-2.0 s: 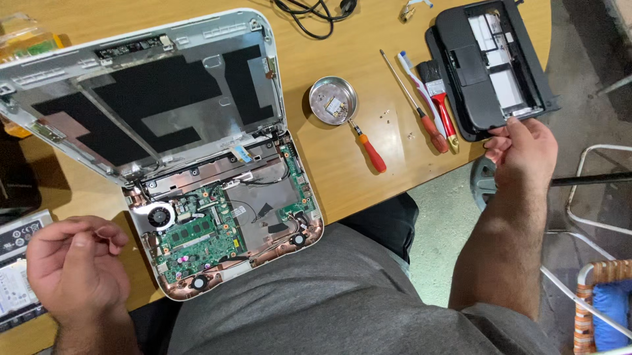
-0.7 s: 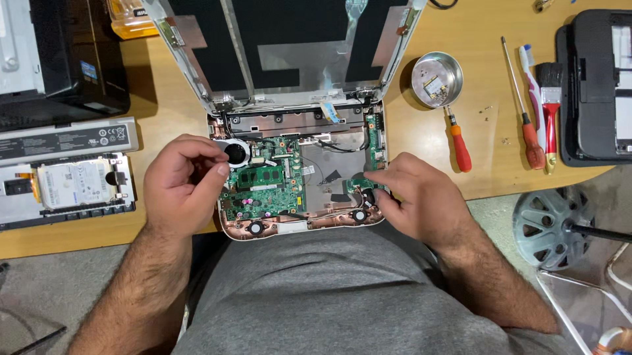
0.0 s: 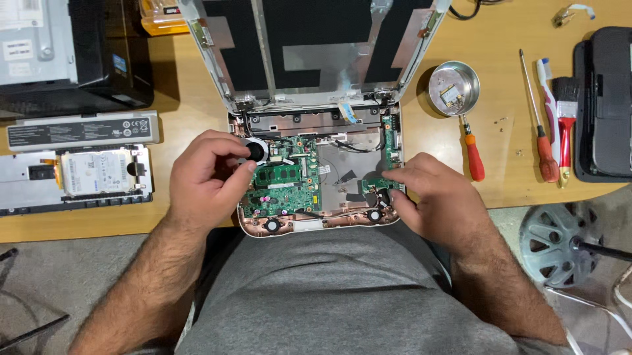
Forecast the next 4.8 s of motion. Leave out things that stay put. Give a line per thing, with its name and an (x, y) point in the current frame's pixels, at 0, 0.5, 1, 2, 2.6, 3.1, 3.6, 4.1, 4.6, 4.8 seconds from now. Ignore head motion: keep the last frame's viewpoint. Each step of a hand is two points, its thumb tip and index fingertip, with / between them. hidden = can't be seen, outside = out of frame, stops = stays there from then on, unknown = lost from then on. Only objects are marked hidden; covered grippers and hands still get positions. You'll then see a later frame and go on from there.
left hand: (255, 160)/(247, 152) (259, 136)/(256, 134) (255, 135)/(250, 137) (236, 118)/(234, 124) (235, 123)/(244, 120) (209, 110)/(223, 111) (200, 117)/(187, 99) (224, 115)/(208, 98) (237, 134)/(243, 130) (240, 133)/(240, 132)
right hand: (392, 190)/(385, 176) (347, 178)/(346, 168) (318, 148)/(314, 130) (315, 157)/(309, 152) (321, 146)/(323, 143) (318, 151)/(319, 147) stops

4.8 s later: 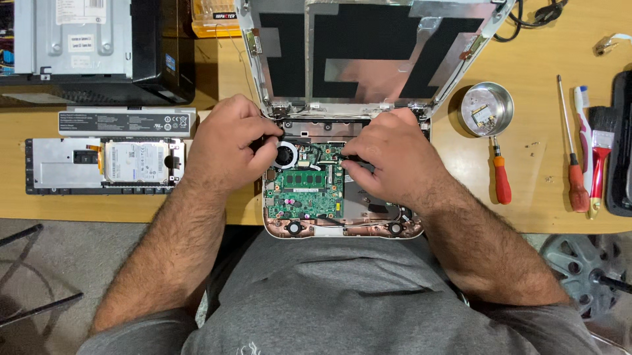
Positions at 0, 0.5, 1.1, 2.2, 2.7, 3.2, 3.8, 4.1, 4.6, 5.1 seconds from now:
left hand: (273, 135)/(274, 134) (287, 135)/(276, 135) (291, 158)/(287, 156) (274, 178)/(279, 181) (279, 180)/(278, 173) (283, 171)/(281, 170) (284, 169)/(282, 170) (284, 167)/(280, 167) (284, 167)/(286, 167) (293, 167)/(295, 168)
right hand: (345, 161)/(348, 153) (346, 160)/(346, 152) (340, 164)/(341, 153) (333, 188)/(333, 180) (334, 185)/(337, 177) (333, 180)/(335, 173) (327, 172)/(330, 169) (329, 172)/(332, 167) (330, 177)/(331, 169) (323, 198)/(325, 169)

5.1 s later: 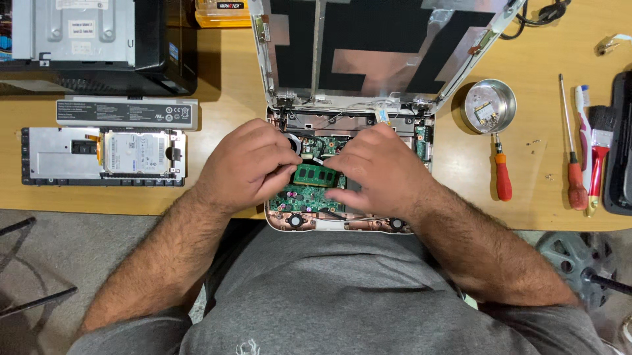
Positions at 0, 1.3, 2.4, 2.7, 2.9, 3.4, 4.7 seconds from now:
green RAM module: (316, 177) (319, 176) (165, 112) (165, 111) (164, 111) (171, 112) (171, 112)
short red and orange screwdriver: (502, 171) (502, 171) (502, 171) (502, 171) (502, 171) (502, 171) (582, 165)
left hand: (297, 161)/(299, 162) (307, 188)/(305, 168) (147, 125)/(144, 100) (146, 124)/(141, 97) (147, 126)/(141, 98) (283, 176)/(285, 160) (370, 185)/(380, 167)
right hand: (326, 193)/(328, 163) (328, 187)/(330, 163) (332, 178)/(335, 165) (332, 179)/(335, 167) (336, 184)/(338, 169) (516, 180)/(536, 162) (598, 170)/(627, 168)

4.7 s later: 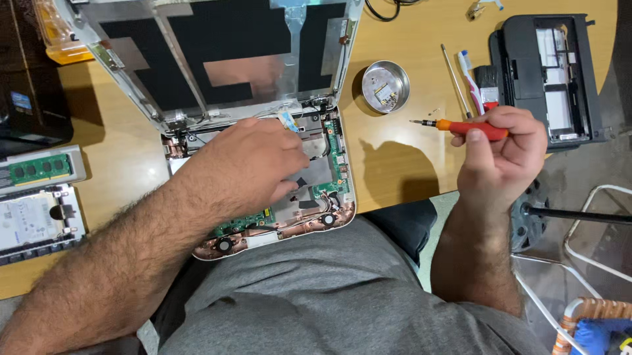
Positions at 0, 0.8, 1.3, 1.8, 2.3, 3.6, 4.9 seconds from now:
short red and orange screwdriver: (462, 128) (548, 146) (384, 133) (359, 101) (358, 103) (359, 105) (343, 106)
left hand: (290, 191)/(296, 170) (281, 164)/(283, 169) (287, 172)/(291, 170) (288, 188)/(294, 173) (286, 192)/(297, 171) (288, 197)/(298, 173) (286, 199)/(297, 175)
right hand: (477, 129)/(496, 123) (566, 150)/(607, 124) (379, 139)/(415, 110) (358, 104)/(383, 79) (352, 105)/(372, 87) (356, 106)/(375, 92) (351, 105)/(347, 97)

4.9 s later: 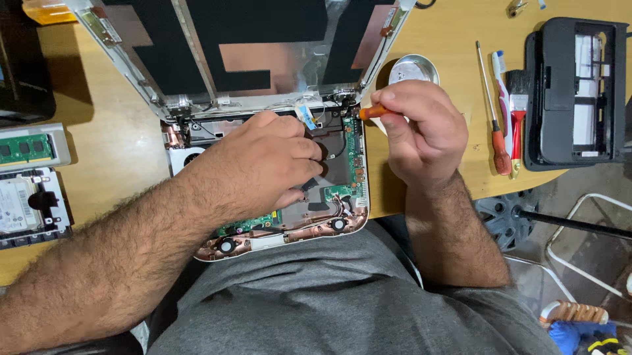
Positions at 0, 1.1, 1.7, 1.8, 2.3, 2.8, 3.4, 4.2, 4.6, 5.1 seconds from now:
right hand: (387, 109)/(384, 98) (409, 101)/(404, 79) (384, 119)/(391, 103) (383, 103)/(393, 101) (398, 101)/(401, 81) (404, 101)/(393, 80) (394, 101)/(400, 81) (400, 107)/(411, 70) (398, 110)/(399, 75) (384, 105)/(395, 77)

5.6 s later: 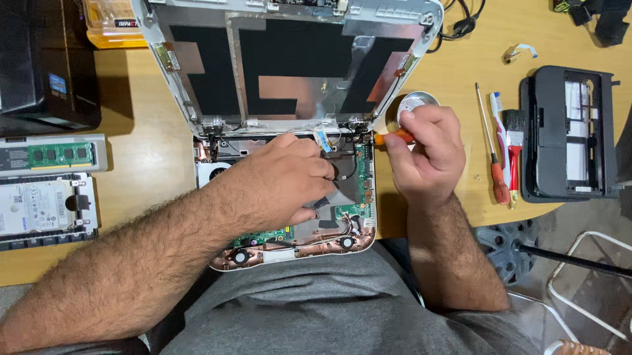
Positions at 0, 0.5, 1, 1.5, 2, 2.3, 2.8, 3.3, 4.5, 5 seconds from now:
right hand: (388, 132)/(404, 111) (394, 129)/(405, 111) (397, 129)/(405, 113) (399, 130)/(399, 119) (399, 131)/(397, 126) (390, 136)/(405, 133) (406, 130)/(408, 123) (412, 134)/(403, 123) (399, 137)/(402, 121) (391, 131)/(404, 116)

